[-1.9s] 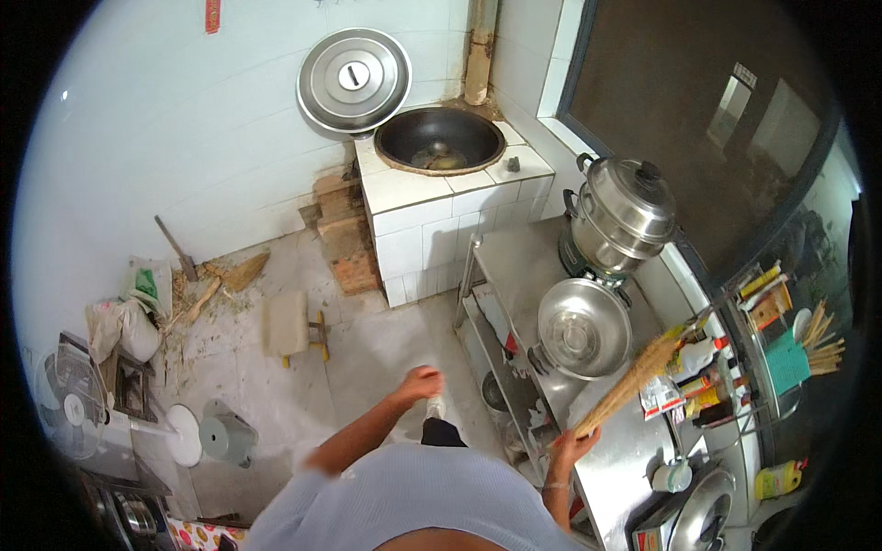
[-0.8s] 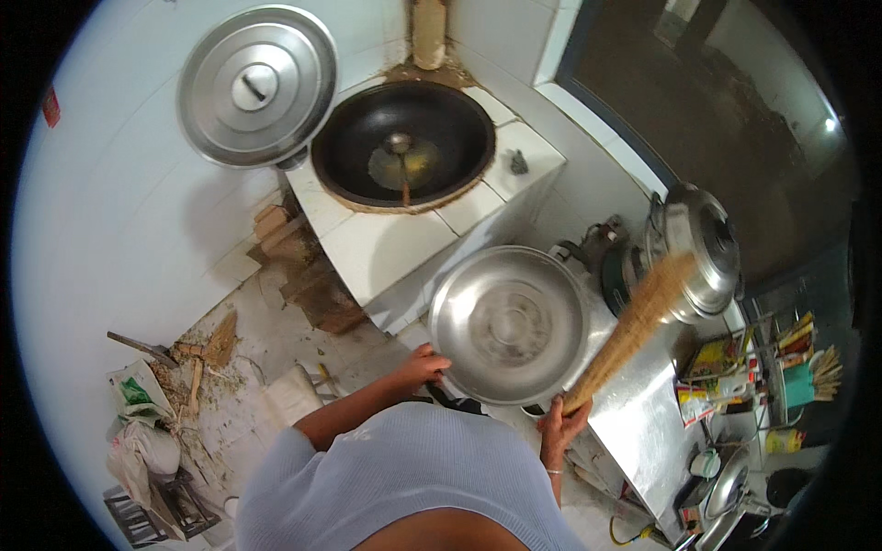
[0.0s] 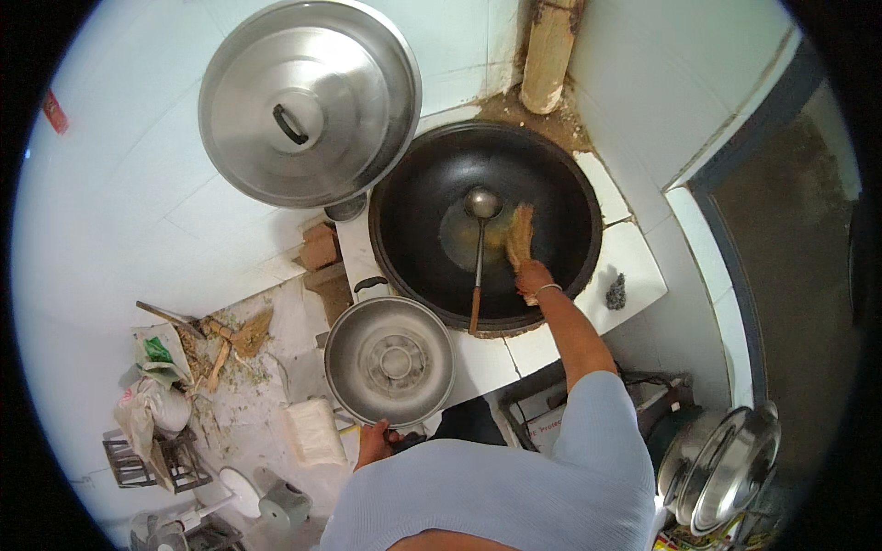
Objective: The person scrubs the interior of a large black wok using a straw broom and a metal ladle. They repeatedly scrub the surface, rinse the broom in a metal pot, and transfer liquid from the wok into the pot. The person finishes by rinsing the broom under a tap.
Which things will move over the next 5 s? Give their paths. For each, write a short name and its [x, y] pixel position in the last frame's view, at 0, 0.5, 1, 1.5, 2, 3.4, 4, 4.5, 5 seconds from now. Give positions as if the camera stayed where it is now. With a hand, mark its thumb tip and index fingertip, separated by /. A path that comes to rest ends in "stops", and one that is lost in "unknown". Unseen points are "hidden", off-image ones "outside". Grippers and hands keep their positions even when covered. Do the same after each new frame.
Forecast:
straw hand broom: [521, 248] [511, 250] [561, 272] [501, 234] [449, 207] [513, 242] [529, 310] [541, 265] [527, 286]
long metal ladle: [480, 253] [480, 253] [474, 258] [421, 229] [390, 254] [375, 298] [386, 330] [359, 384] [376, 362]
left hand: [382, 420]/[387, 420] [419, 348]/[410, 326] [476, 294]/[466, 287] [398, 307]/[396, 281] [362, 350]/[353, 341] [370, 395]/[354, 397] [372, 418]/[357, 422] [358, 468]/[341, 471] [355, 445]/[339, 446]
right hand: [520, 280]/[525, 280] [544, 260]/[543, 258] [581, 286]/[580, 281] [517, 264]/[518, 254] [457, 237]/[459, 228] [543, 242]/[534, 237] [551, 321]/[545, 309] [571, 289]/[575, 285] [549, 306]/[548, 295]

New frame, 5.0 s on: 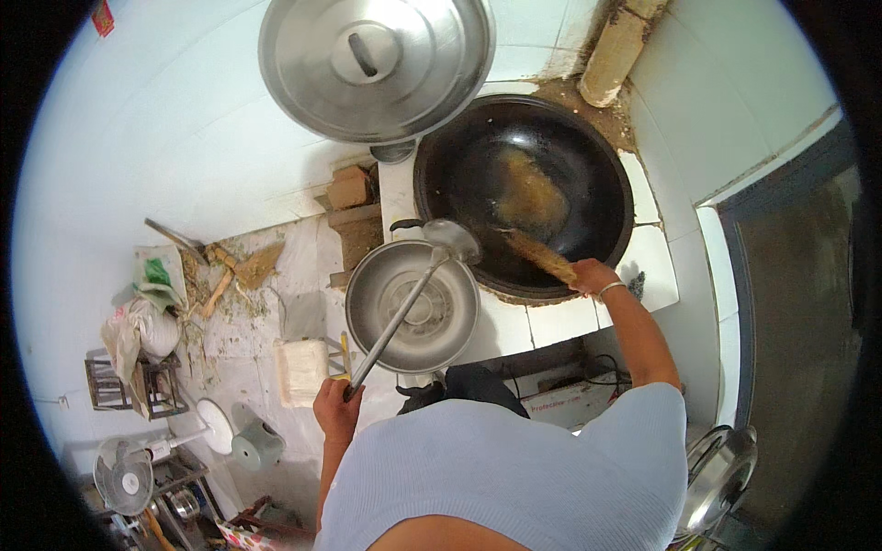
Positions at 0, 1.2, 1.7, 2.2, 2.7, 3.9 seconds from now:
straw hand broom: [554, 263] [493, 166] [576, 193] [507, 261] [542, 204] [472, 255]
long metal ladle: [402, 309] [386, 290] [388, 288] [384, 277] [399, 284] [393, 282]
left hand: [362, 391]/[348, 389] [376, 375]/[363, 372] [377, 375]/[365, 371] [378, 366]/[366, 366] [373, 366]/[364, 362] [376, 365]/[372, 359]
right hand: [571, 287]/[571, 276] [497, 195]/[499, 181] [605, 201]/[599, 193] [528, 279]/[519, 267] [543, 235]/[552, 225] [486, 267]/[467, 247]

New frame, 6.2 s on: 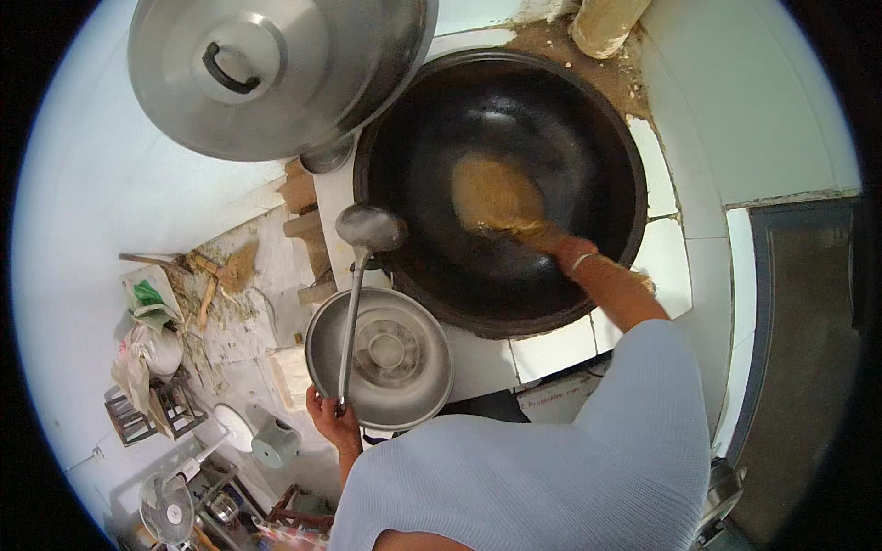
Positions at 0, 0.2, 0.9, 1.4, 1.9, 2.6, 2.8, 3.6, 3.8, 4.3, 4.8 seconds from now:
straw hand broom: [551, 242] [474, 266] [443, 275] [518, 302] [573, 274] [582, 199] [599, 218] [525, 260] [492, 246] [572, 195] [453, 177]
right hand: [540, 254]/[536, 246] [454, 237]/[447, 222] [424, 259]/[420, 259] [488, 302]/[493, 296] [553, 253]/[552, 248] [556, 184]/[555, 168] [589, 224]/[593, 221] [523, 294]/[524, 250] [514, 274]/[499, 241] [556, 200]/[580, 195] [469, 203]/[455, 178]

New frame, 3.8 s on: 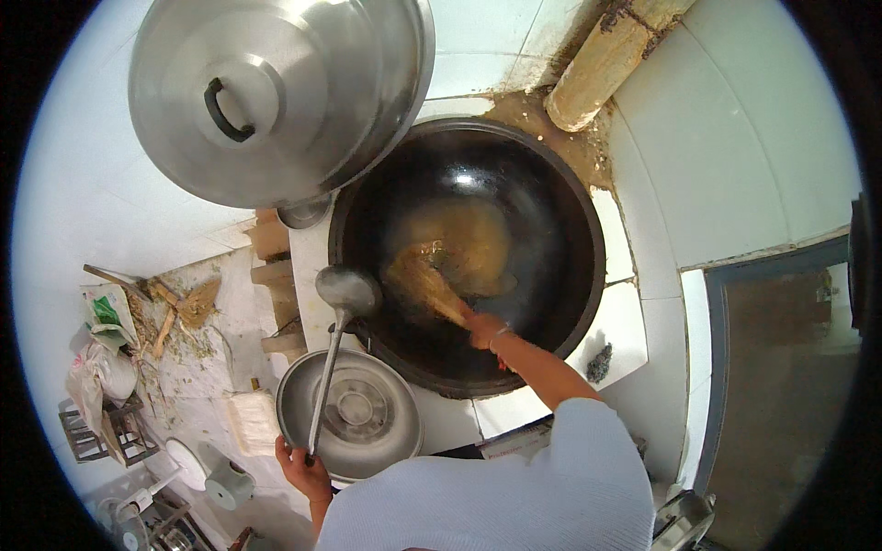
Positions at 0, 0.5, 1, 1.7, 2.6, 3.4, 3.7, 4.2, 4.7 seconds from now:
straw hand broom: [455, 309] [533, 261] [420, 240] [437, 330] [394, 232] [396, 279] [386, 269] [408, 242] [503, 327]
long metal ladle: [329, 362] [326, 360] [328, 363] [319, 361] [311, 358] [313, 361] [320, 358] [316, 359] [324, 362]
right hand: [476, 336]/[462, 304] [517, 266]/[540, 260] [434, 267]/[422, 241] [464, 348]/[443, 328] [388, 261]/[392, 249] [409, 289]/[406, 284] [400, 287]/[397, 286] [409, 263]/[410, 261] [518, 343]/[516, 314]

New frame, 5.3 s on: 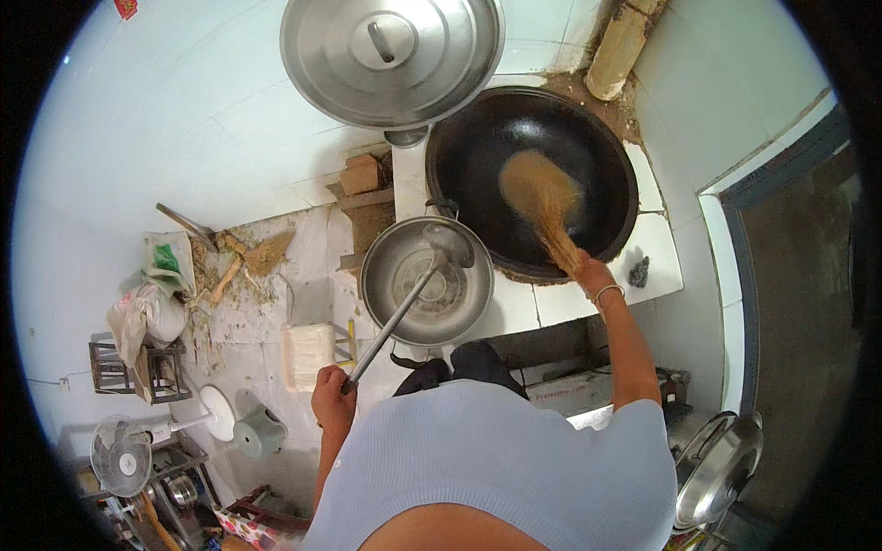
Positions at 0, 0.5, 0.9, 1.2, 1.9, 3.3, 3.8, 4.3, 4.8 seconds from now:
straw hand broom: [564, 252] [490, 294] [422, 303] [412, 296] [420, 292] [417, 321] [416, 320] [414, 317] [416, 311]
long metal ladle: [405, 303] [391, 315] [382, 303] [385, 311] [411, 277] [405, 310] [405, 309] [401, 308] [405, 300]
steel wool scourer: [638, 273] [638, 273] [638, 273] [638, 273] [608, 217] hidden [559, 257] [465, 237] [486, 260]
left hand: [352, 386]/[345, 382] [368, 394]/[355, 390] [364, 384]/[355, 371] [356, 372]/[343, 350] [408, 337]/[405, 307] [415, 350]/[406, 319] [416, 349]/[406, 317] [410, 349]/[403, 316] [411, 343]/[404, 311]
right hand: [576, 270]/[581, 249] [490, 328]/[506, 296] [414, 353]/[417, 321] [482, 302]/[487, 283] [603, 231]/[617, 208] [489, 236]/[482, 238] [563, 264]/[556, 261] [469, 240]/[466, 231] [488, 259]/[489, 257]

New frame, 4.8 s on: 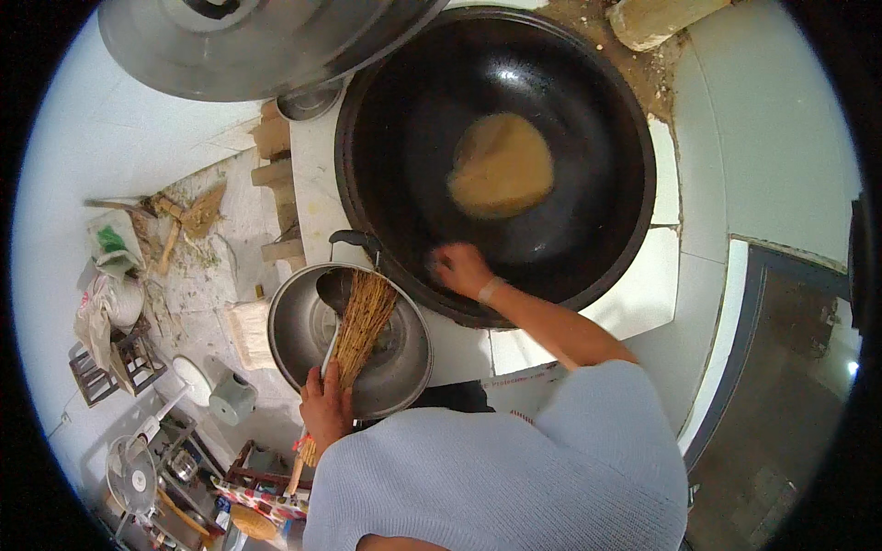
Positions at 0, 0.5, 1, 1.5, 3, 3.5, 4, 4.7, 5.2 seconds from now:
straw hand broom: [347, 355] [347, 353] [348, 353] [349, 362] [334, 367] [343, 371] [337, 375] [344, 370] [340, 364]
long metal ladle: [332, 342] [333, 339] [331, 342] [332, 355] stops
steel wool scourer: [436, 266] [446, 282] hidden hidden hidden [558, 54] [492, 24] [376, 183] [416, 97]
right hand: [438, 267]/[439, 262] [445, 280]/[447, 271] [516, 261]/[512, 252] [580, 147]/[578, 139] [509, 93]/[505, 87] [553, 74]/[554, 61] [486, 43]/[481, 39] [387, 201]/[376, 197] [414, 112]/[411, 109]

